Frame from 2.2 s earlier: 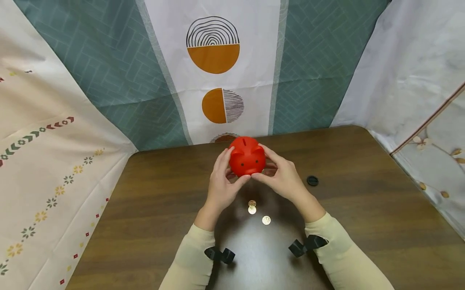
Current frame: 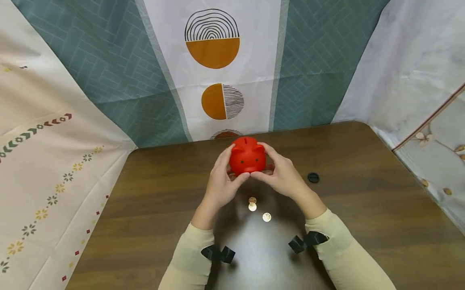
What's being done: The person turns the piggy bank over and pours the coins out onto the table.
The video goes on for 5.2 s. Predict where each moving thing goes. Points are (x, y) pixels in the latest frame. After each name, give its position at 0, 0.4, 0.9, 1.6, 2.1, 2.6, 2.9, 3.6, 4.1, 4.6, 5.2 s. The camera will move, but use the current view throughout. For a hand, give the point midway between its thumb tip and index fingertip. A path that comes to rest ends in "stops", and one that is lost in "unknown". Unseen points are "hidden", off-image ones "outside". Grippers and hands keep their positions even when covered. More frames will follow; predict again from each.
red piggy bank: (248, 156) (248, 156) (248, 156) (247, 156) (247, 158) (244, 144) (247, 160) (246, 158) (245, 145) (247, 155) (248, 160)

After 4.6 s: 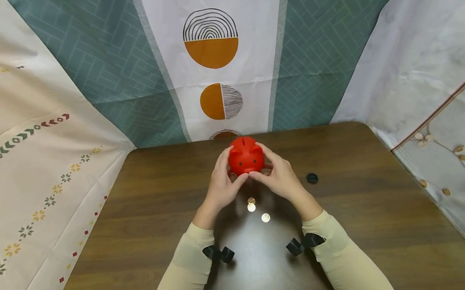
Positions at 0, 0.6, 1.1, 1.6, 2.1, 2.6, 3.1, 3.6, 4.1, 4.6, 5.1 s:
red piggy bank: (246, 155) (247, 161) (245, 162) (244, 143) (245, 157) (245, 159) (244, 152) (246, 162) (244, 160) (243, 146) (246, 159)

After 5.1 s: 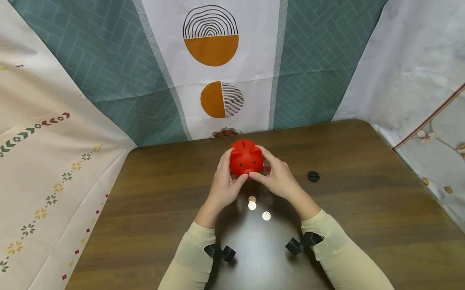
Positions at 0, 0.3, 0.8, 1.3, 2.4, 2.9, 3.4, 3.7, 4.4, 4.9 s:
red piggy bank: (246, 158) (246, 158) (245, 151) (245, 156) (243, 142) (246, 163) (244, 155) (243, 152) (243, 150) (243, 158)

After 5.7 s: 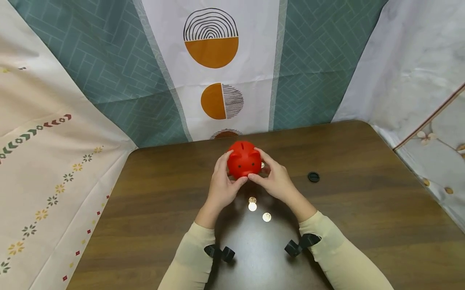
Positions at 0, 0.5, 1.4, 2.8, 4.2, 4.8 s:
red piggy bank: (244, 160) (243, 155) (244, 160) (243, 158) (200, 176) (194, 176)
left hand: (239, 163) (239, 162) (238, 164) (238, 163) (190, 184) (185, 182)
right hand: (249, 161) (249, 160) (248, 162) (248, 162) (204, 180) (197, 179)

